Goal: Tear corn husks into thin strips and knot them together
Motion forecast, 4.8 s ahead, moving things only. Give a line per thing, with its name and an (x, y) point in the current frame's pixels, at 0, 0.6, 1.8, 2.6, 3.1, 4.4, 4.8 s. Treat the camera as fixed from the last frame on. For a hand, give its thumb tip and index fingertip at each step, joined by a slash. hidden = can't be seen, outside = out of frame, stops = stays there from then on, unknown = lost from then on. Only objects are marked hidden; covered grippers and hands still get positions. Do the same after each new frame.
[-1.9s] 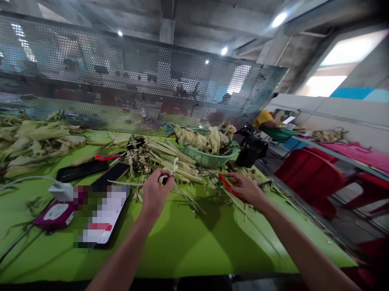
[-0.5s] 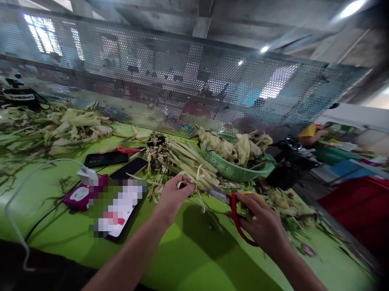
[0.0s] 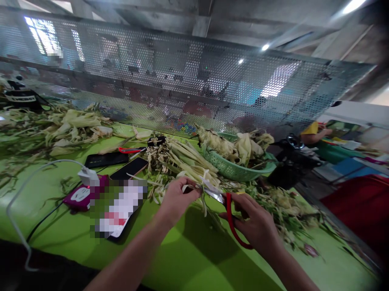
scissors with red and yellow handles: (229, 207) (227, 208) (227, 207) (236, 190) (225, 187) (230, 186) (227, 187)
thin knotted corn husk strip: (200, 186) (199, 185) (199, 183) (200, 184) (205, 190) (205, 196) (205, 191)
left hand: (201, 191)/(197, 190) (199, 190)/(197, 189) (198, 189)/(193, 189) (196, 190)/(196, 188) (197, 197)/(201, 189) (205, 199)/(211, 194) (207, 192)/(203, 194)
right hand: (224, 211)/(226, 197) (224, 213)/(223, 199) (225, 212)/(226, 198) (224, 193)/(225, 184) (212, 190)/(217, 179) (217, 191)/(222, 179) (214, 192)/(218, 179)

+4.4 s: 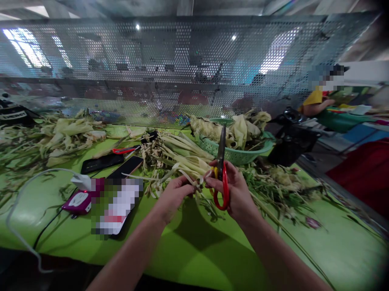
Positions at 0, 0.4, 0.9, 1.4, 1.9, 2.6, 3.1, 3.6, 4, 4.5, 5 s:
scissors with red and yellow handles: (221, 171) (218, 172) (216, 175) (210, 182) (207, 189) (207, 185) (215, 173) (216, 175) (220, 174) (225, 175) (230, 194)
thin knotted corn husk strip: (197, 184) (197, 180) (197, 182) (170, 163) (175, 167) (176, 169) (188, 176) (193, 180) (201, 178) (180, 180) (183, 184)
left hand: (198, 188)/(203, 182) (198, 180)/(196, 182) (200, 183)/(196, 184) (169, 162)/(167, 166) (178, 167)/(175, 169) (180, 167)/(178, 170) (191, 182)/(189, 167) (185, 170)/(190, 167) (207, 186)/(200, 177) (181, 169)/(179, 173) (184, 176)/(182, 179)
right hand: (208, 178)/(212, 165) (204, 180)/(209, 166) (202, 181)/(207, 168) (199, 190)/(200, 172) (196, 195)/(198, 186) (195, 193)/(197, 186) (202, 180)/(205, 168) (203, 183)/(207, 169) (207, 176)/(213, 167) (214, 182)/(215, 167) (220, 204)/(216, 191)

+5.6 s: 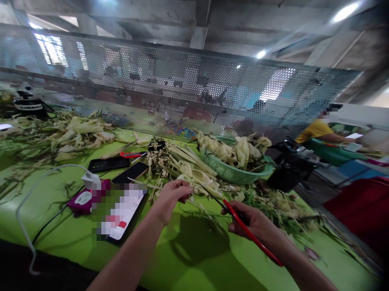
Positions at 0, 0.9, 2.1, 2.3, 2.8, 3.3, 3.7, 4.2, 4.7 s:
scissors with red and yellow handles: (235, 215) (237, 211) (229, 193) (234, 203) (228, 222) (225, 219) (233, 224) (252, 228) (258, 236)
thin knotted corn husk strip: (191, 196) (189, 194) (179, 182) (174, 180) (174, 180) (175, 181) (174, 179) (179, 183) (208, 214)
left hand: (193, 189)/(190, 193) (194, 188)/(191, 188) (189, 181)/(187, 183) (183, 177)/(180, 178) (182, 177)/(180, 179) (183, 178)/(182, 179) (183, 177)/(180, 179) (187, 181)/(187, 181) (205, 217)/(204, 217)
right hand: (225, 225)/(223, 216) (227, 222)/(226, 215) (215, 197)/(216, 184) (223, 215)/(222, 196) (218, 227)/(215, 217) (216, 226)/(215, 220) (225, 230)/(224, 221) (259, 218)/(250, 211) (214, 201)/(212, 205)

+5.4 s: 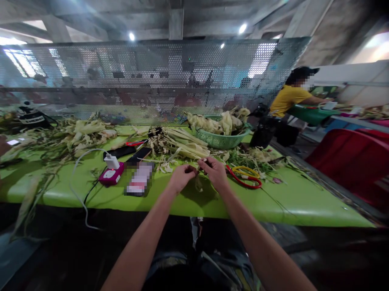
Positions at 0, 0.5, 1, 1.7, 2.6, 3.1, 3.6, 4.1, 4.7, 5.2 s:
thin knotted corn husk strip: (198, 171) (201, 169) (203, 166) (192, 166) (195, 169) (196, 171) (193, 167) (194, 165) (188, 169) (191, 167)
left hand: (197, 173)/(196, 173) (227, 196)/(217, 194) (243, 273)/(246, 265) (196, 169)/(191, 163) (192, 166)/(185, 164) (195, 171)/(188, 167) (193, 168)/(186, 166) (194, 172)/(192, 168) (187, 164)/(185, 166) (192, 167)/(188, 167)
right hand: (199, 161)/(200, 164) (202, 159)/(202, 164) (203, 158)/(202, 162) (194, 164)/(194, 156) (195, 166)/(197, 170) (196, 165)/(199, 170) (197, 165)/(200, 161) (197, 166)/(198, 164) (191, 173)/(194, 173) (192, 170)/(194, 167)

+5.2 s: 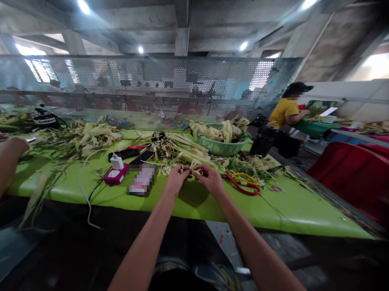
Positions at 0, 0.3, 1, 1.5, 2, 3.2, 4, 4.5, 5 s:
left hand: (193, 170)/(189, 170) (195, 172)/(191, 171) (197, 172)/(193, 172) (197, 173)/(196, 174) (193, 171)/(191, 172) (192, 169)/(188, 171) (187, 168)/(185, 170) (194, 171)/(189, 171) (190, 166)/(188, 170)
right hand: (193, 173)/(194, 171) (196, 170)/(197, 171) (196, 171)/(197, 171) (200, 167)/(198, 170) (197, 171)/(198, 173) (195, 172)/(196, 174) (209, 162)/(209, 163) (193, 173)/(196, 172) (198, 169)/(199, 171)

